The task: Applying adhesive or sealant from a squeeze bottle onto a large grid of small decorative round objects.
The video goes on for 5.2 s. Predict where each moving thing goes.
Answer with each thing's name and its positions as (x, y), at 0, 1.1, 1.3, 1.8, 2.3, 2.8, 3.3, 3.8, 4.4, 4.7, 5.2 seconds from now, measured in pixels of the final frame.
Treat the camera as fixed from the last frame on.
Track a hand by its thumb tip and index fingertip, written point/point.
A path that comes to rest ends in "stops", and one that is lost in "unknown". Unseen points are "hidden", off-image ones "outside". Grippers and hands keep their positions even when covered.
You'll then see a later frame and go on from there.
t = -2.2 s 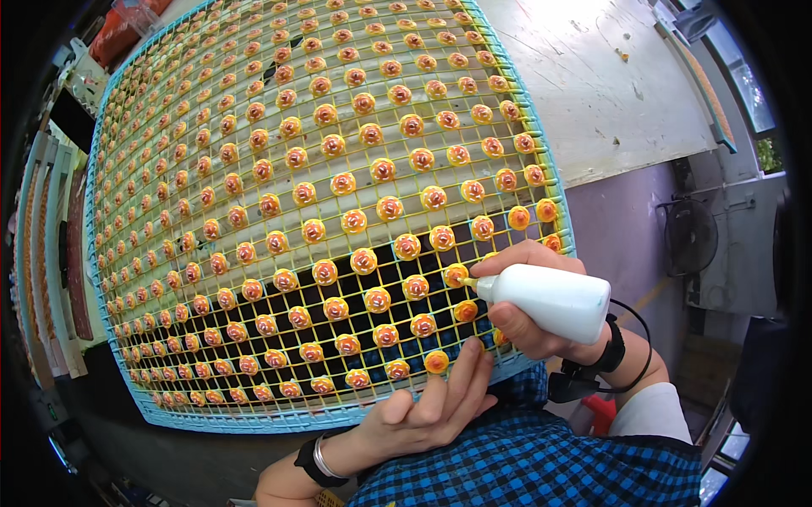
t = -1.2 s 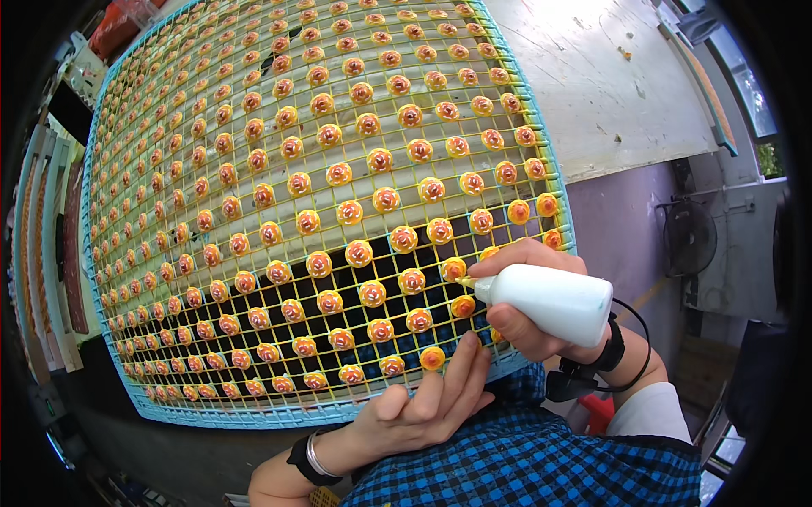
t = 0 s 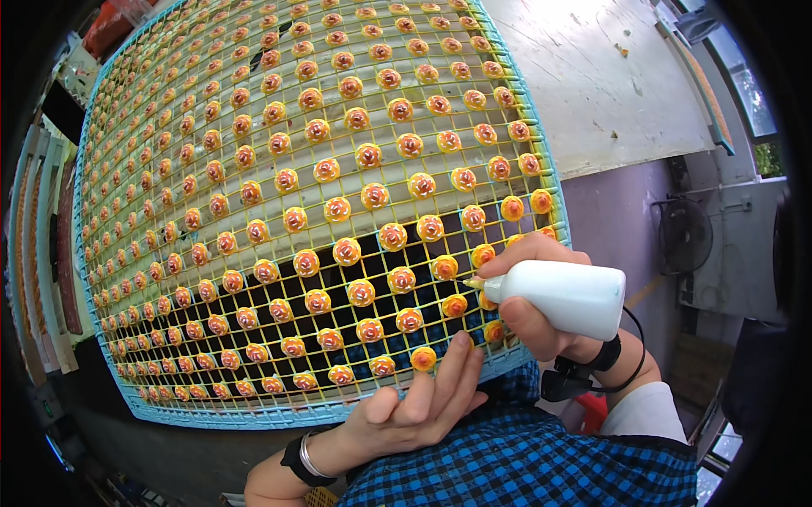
right hand: (494, 302)/(498, 288) (498, 285)/(499, 272) (495, 291)/(498, 281) (486, 296)/(488, 262) (488, 288)/(491, 268) (490, 297)/(496, 281) (497, 296)/(502, 292) (498, 299)/(499, 283) (494, 302)/(494, 283) (486, 303)/(490, 282) (488, 297)/(489, 269)

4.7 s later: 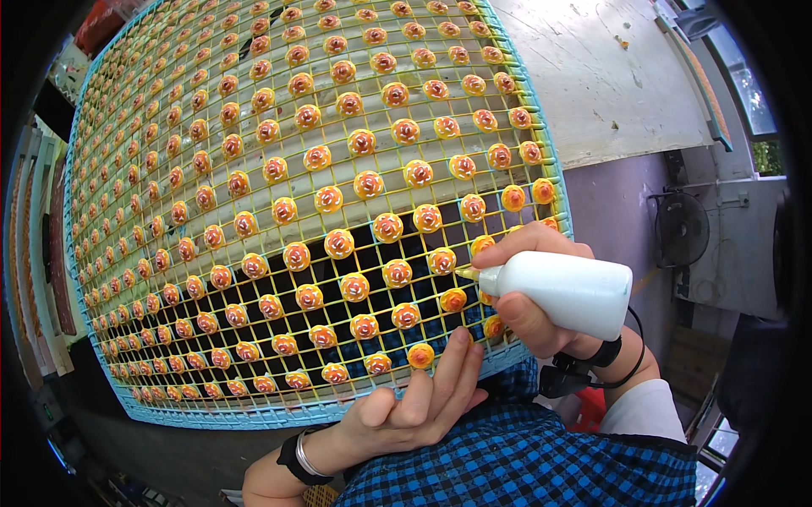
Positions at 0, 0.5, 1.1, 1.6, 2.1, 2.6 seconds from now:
white squeeze bottle with yellow nozzle: (567, 292) (569, 285) (625, 261) (592, 282) stops
right hand: (485, 299)/(489, 276) (487, 292)/(489, 263) (567, 260)/(544, 237) (519, 285)/(518, 257) (514, 288)/(516, 264) (515, 290)/(522, 271)

